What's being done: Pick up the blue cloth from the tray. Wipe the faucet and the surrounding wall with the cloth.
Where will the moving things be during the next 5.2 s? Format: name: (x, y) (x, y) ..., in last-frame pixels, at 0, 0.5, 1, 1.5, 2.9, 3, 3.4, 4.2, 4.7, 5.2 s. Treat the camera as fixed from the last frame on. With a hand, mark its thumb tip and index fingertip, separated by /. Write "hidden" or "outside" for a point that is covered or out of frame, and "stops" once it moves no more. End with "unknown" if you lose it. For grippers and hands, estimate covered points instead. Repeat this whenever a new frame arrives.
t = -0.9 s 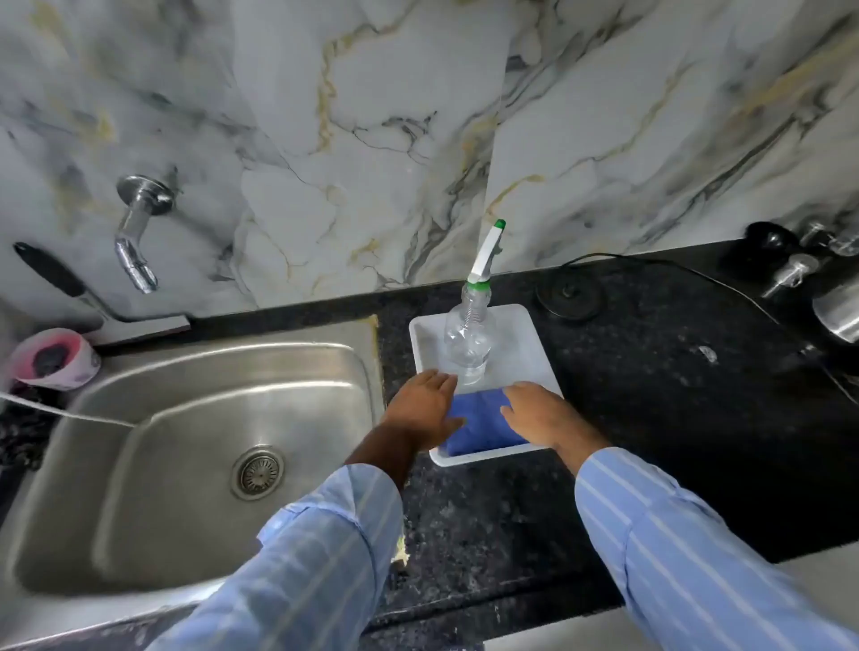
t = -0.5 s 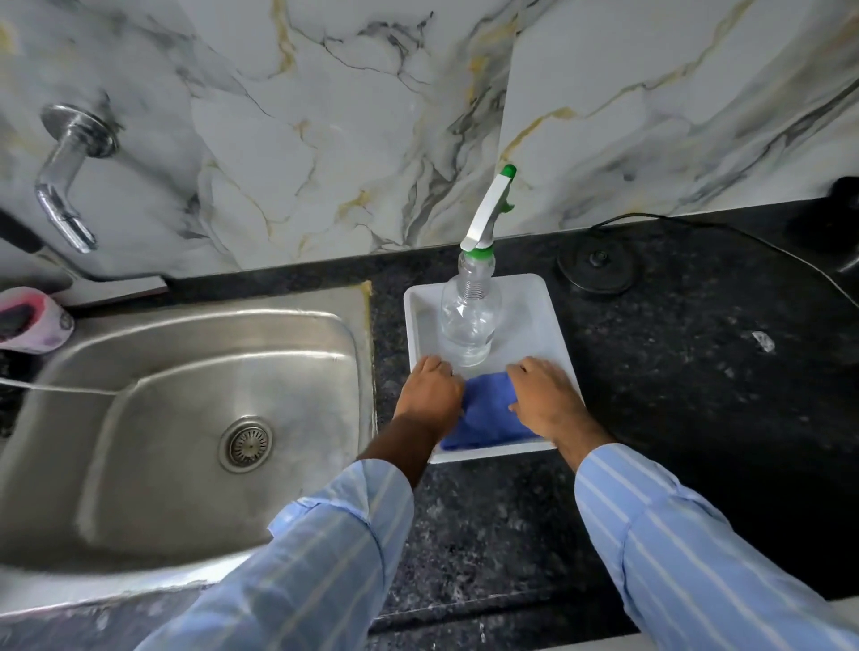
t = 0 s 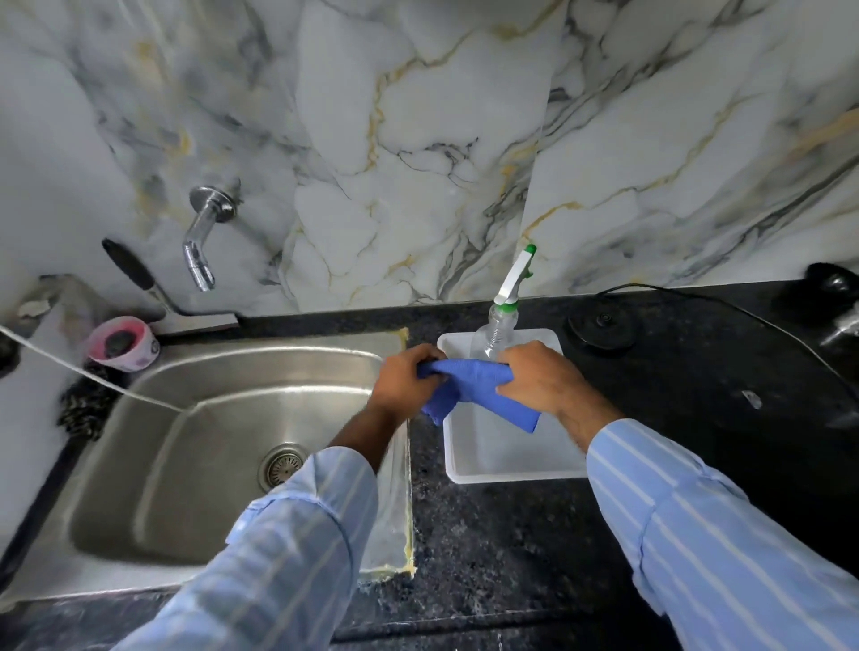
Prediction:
blue cloth: (476, 388) (230, 233) (190, 195) (209, 208) (211, 212) (211, 214) (212, 209) (202, 268) (210, 280) (209, 266)
left hand: (434, 377)/(436, 362) (179, 218)/(143, 203) (137, 182)/(125, 177) (160, 188)/(140, 183) (199, 209)/(216, 214) (204, 217)/(224, 219) (211, 200)/(210, 214) (213, 273)/(209, 273) (216, 273)/(218, 286) (202, 245)/(223, 249)
right hand: (498, 378)/(504, 374) (287, 219)/(289, 205) (243, 184)/(250, 178) (176, 60)/outside (174, 65)/outside (174, 63)/outside (174, 68)/(122, 1) (171, 64)/outside (173, 67)/(122, 2) (175, 70)/(121, 1)

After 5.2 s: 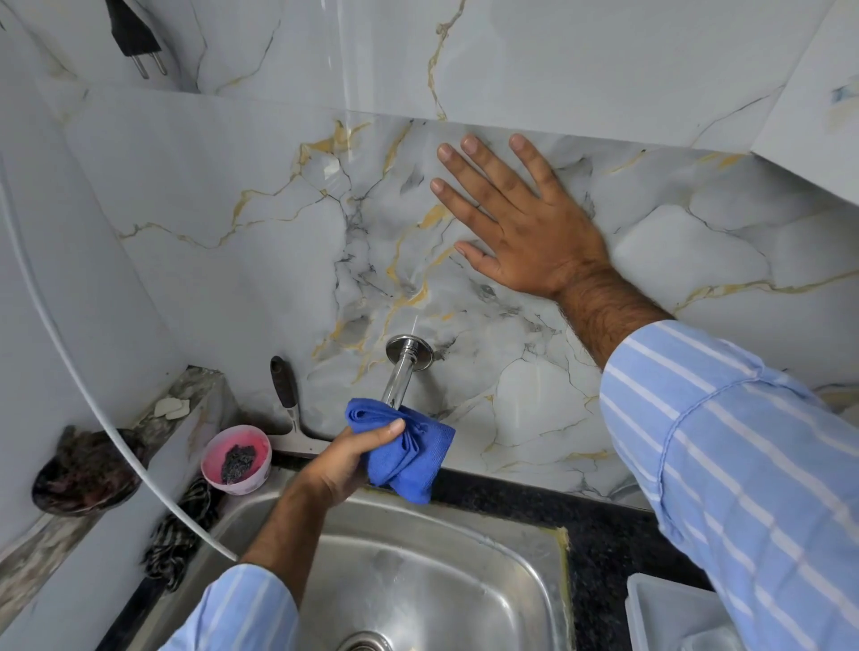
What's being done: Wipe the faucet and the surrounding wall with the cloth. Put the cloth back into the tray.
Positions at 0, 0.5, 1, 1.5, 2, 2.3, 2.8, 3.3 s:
blue cloth: (404, 447) (419, 385) (374, 390) (378, 428) (414, 513) outside outside outside
left hand: (410, 426)/(419, 422) (434, 367)/(419, 377) (409, 405)/(396, 363) (386, 472)/(395, 409) (424, 536)/(422, 490) outside/(506, 574) outside outside
right hand: (458, 235)/(442, 167) (460, 234)/(445, 166) (461, 233)/(444, 165) (456, 259)/(441, 212) (421, 527)/(419, 505) (513, 637)/(493, 588) outside outside

